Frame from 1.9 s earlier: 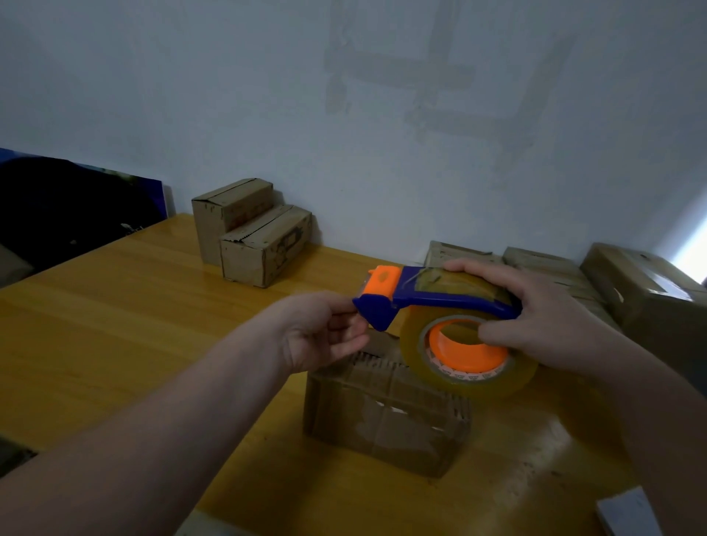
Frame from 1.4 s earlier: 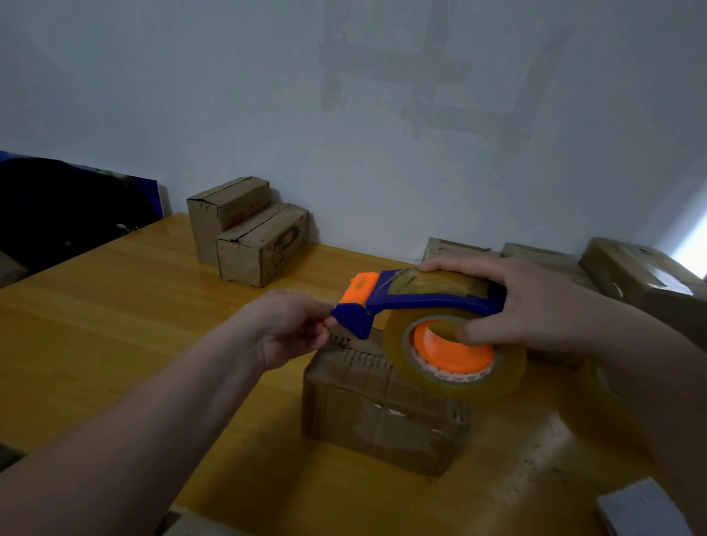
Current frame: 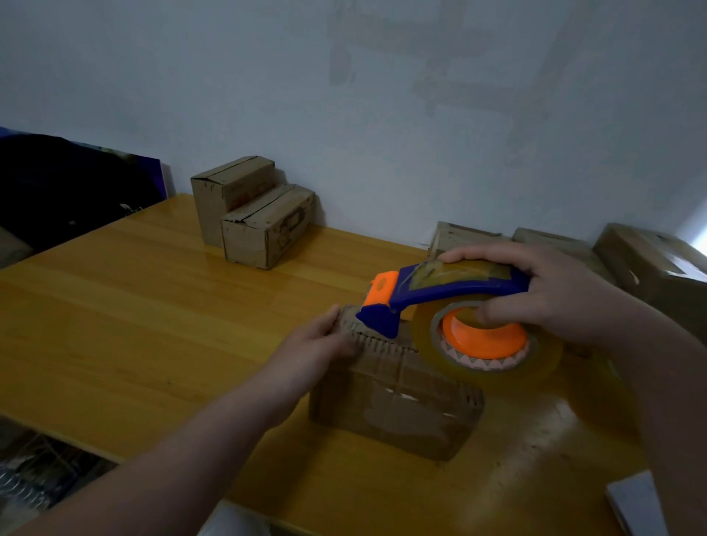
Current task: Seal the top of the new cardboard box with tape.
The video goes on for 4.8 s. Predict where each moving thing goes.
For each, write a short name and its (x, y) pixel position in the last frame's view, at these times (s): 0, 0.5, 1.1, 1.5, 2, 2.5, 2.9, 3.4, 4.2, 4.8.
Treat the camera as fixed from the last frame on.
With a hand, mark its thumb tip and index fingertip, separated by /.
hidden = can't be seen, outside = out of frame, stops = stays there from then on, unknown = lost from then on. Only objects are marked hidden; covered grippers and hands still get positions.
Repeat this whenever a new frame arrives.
blue and orange tape dispenser: (465, 317) (468, 316) (552, 368) (539, 380) (465, 368) (484, 381) (519, 414) (498, 414) (485, 407) (479, 428)
cardboard box with red-lettered white tape: (392, 389) (400, 396) (410, 388) (409, 392) (364, 367) (368, 366) (371, 363) (370, 360) (366, 348) (366, 347)
left hand: (362, 340)/(355, 307) (413, 363)/(408, 312) (421, 361)/(390, 302) (466, 396)/(427, 309) (421, 387)/(407, 300) (424, 387)/(405, 298) (422, 381)/(404, 298) (438, 390)/(410, 300) (414, 376)/(416, 305) (418, 346)/(417, 305)
right hand: (471, 319)/(437, 259) (460, 314)/(440, 255) (562, 381)/(537, 316) (553, 412)/(527, 330) (472, 395)/(462, 317) (491, 420)/(478, 327) (536, 460)/(516, 359) (512, 455)/(499, 370) (482, 446)/(492, 354) (467, 421)/(445, 358)

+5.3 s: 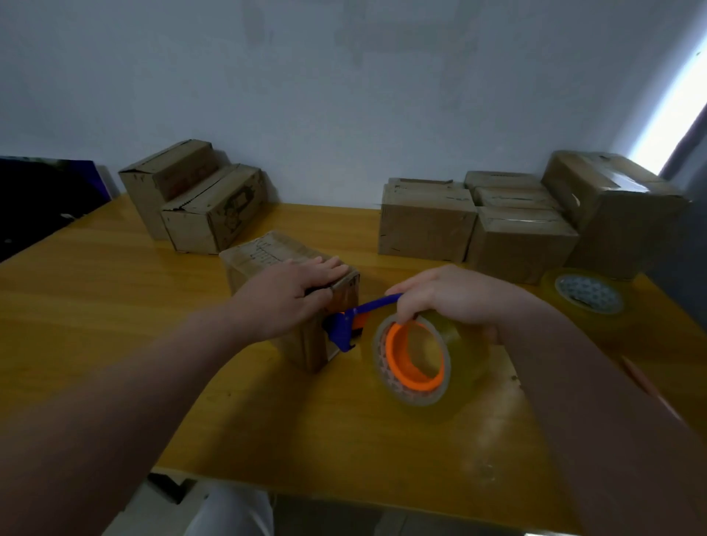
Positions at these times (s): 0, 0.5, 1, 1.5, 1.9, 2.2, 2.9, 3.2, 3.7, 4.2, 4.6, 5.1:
blue and orange tape dispenser: (411, 348) (430, 375) (439, 296) (431, 286) (440, 289) (450, 290) (471, 287) (462, 266) (442, 296) (479, 313) (493, 311) (461, 331)
cardboard box with red-lettered white tape: (292, 302) (288, 303) (287, 297) (303, 293) (304, 289) (325, 290) (348, 300) stops
left hand: (333, 287)/(352, 256) (335, 283)/(350, 251) (354, 287)/(342, 272) (362, 291)/(349, 249) (352, 303)/(335, 244) (345, 323)/(355, 249) (340, 337)/(360, 261) (338, 212)/(342, 231) (341, 264)/(346, 269) (285, 276)/(285, 280) (280, 267)/(280, 282) (298, 297)/(302, 313)
right hand: (390, 322)/(380, 310) (397, 343)/(403, 350) (428, 310)/(443, 248) (422, 303)/(443, 253) (431, 301)/(455, 258) (442, 296)/(472, 263) (467, 298)/(495, 243) (459, 290)/(479, 207) (446, 319)/(439, 231) (504, 347)/(463, 252) (512, 335)/(471, 261) (483, 352)/(433, 282)

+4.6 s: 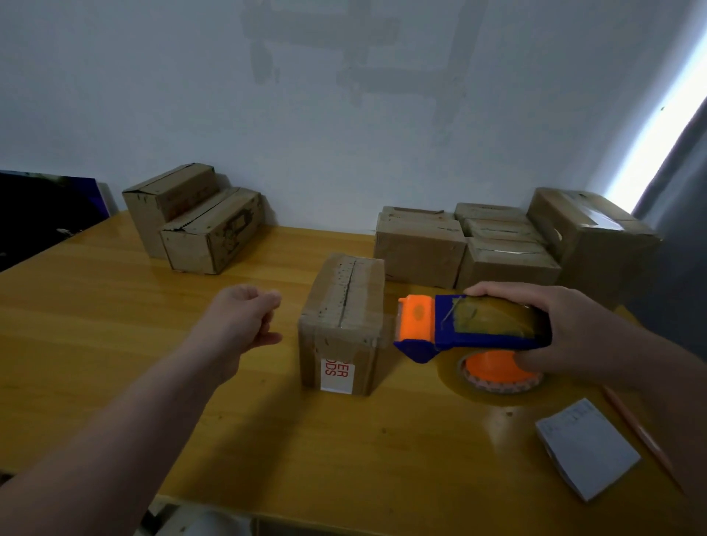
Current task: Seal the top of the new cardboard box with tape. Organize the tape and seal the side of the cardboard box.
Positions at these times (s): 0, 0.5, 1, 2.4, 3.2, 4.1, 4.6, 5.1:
blue and orange tape dispenser: (482, 340) (444, 356) (430, 357) (510, 408) (432, 396) (421, 319) (419, 345) (415, 346)
cardboard box with red-lettered white tape: (342, 324) (342, 324) (342, 324) (336, 317) (329, 315) (330, 318) (323, 317) (322, 315)
left hand: (279, 291)/(278, 305) (294, 321)/(297, 337) (272, 317)/(287, 304) (353, 374)/(355, 290) (333, 363)/(369, 300) (328, 343)/(364, 290) (331, 321)/(355, 279) (336, 325)/(358, 283)
right hand: (500, 364)/(461, 292) (472, 380)/(425, 310) (442, 376)/(415, 300) (481, 405)/(441, 321) (412, 373)/(382, 339) (426, 302)/(420, 263) (400, 352)/(399, 300) (364, 395)/(348, 332)

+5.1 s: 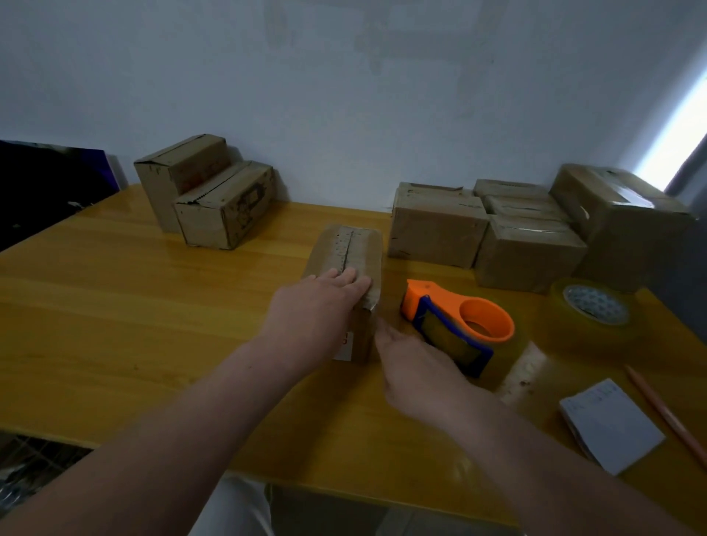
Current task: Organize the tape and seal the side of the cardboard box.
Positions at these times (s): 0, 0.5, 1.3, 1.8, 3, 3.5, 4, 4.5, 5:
cardboard box with red-lettered white tape: (346, 290) (345, 296) (341, 298) (339, 293) (339, 280) (341, 293) (340, 310) stops
left hand: (359, 300)/(382, 257) (358, 291)/(368, 288) (352, 248)/(348, 257) (301, 247)/(317, 247) (346, 284)/(330, 215) (336, 311)/(350, 258) (315, 298)/(325, 275) (304, 278)/(321, 294) (299, 260)/(329, 296)
right hand: (386, 370)/(369, 308) (370, 320)/(365, 269) (358, 310)/(368, 293) (356, 289)/(369, 299) (359, 206)/(359, 221) (353, 222)/(356, 234) (337, 285)/(335, 286) (328, 371)/(322, 299) (353, 378)/(328, 293)

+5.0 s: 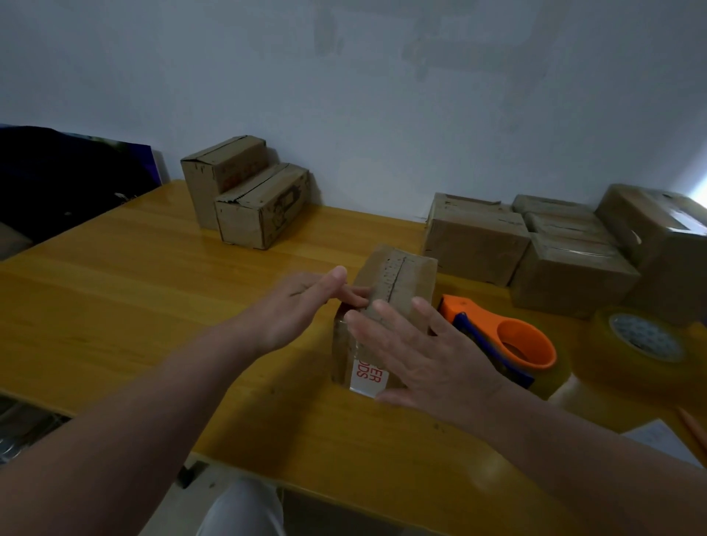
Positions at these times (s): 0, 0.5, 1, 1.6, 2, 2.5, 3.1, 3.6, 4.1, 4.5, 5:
blue and orange tape dispenser: (504, 343) (504, 343) (504, 343) (500, 339) (515, 313) (520, 320) (525, 314) (522, 300) (506, 303) (536, 304) (544, 306)
cardboard box with red-lettered white tape: (384, 318) (385, 318) (388, 324) (403, 324) (372, 323) (386, 315) (391, 295) (387, 291) stops
left hand: (343, 269)/(368, 307) (342, 265)/(372, 303) (355, 275)/(371, 306) (454, 318)/(403, 269) (360, 321)/(393, 253) (416, 289)/(430, 265) (376, 311)/(418, 276) (388, 238)/(391, 252) (386, 262)/(393, 273) (339, 260)/(341, 266) (329, 256)/(328, 273)
right hand: (384, 391)/(367, 303) (359, 386)/(340, 304) (381, 408)/(353, 325) (473, 357)/(483, 324) (500, 308)/(495, 281) (487, 311)/(509, 298) (521, 339)/(522, 273) (505, 338)/(507, 251) (486, 336)/(473, 245) (521, 332)/(495, 250) (530, 333)/(504, 265)

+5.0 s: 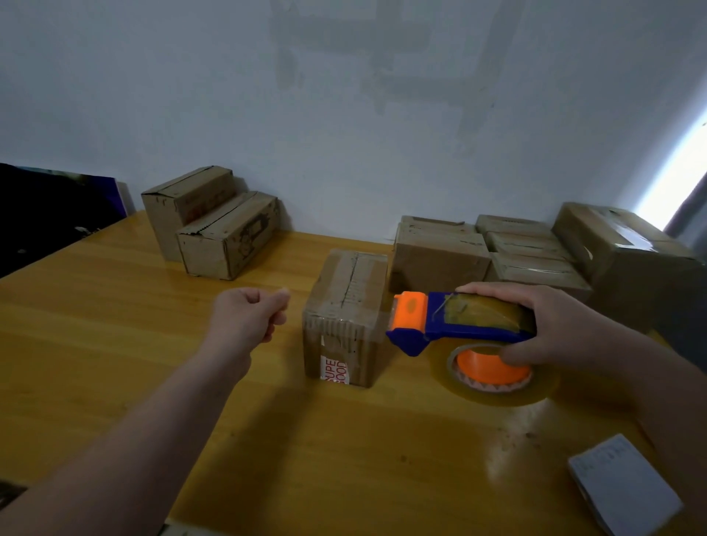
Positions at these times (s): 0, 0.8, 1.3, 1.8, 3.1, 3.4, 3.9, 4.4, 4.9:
blue and orange tape dispenser: (478, 340) (449, 367) (448, 369) (450, 369) (456, 382) (448, 386) (461, 347) (448, 353) (497, 370)
cardboard box with red-lettered white tape: (346, 318) (346, 318) (344, 317) (349, 309) (358, 311) (352, 310) (350, 315) (334, 319) (339, 407)
left hand: (287, 289)/(287, 306) (292, 328)/(297, 340) (290, 317)/(311, 322) (384, 344)/(362, 292) (356, 343)/(381, 302) (352, 354)/(384, 300) (339, 330)/(383, 293) (341, 267)/(357, 261) (380, 297)/(393, 279)
right hand: (486, 358)/(455, 292) (459, 388)/(432, 316) (451, 389)/(436, 319) (454, 391)/(434, 319) (450, 385)/(420, 325) (445, 376)/(409, 334) (442, 357)/(452, 299) (430, 369)/(437, 320) (393, 322)/(371, 304)

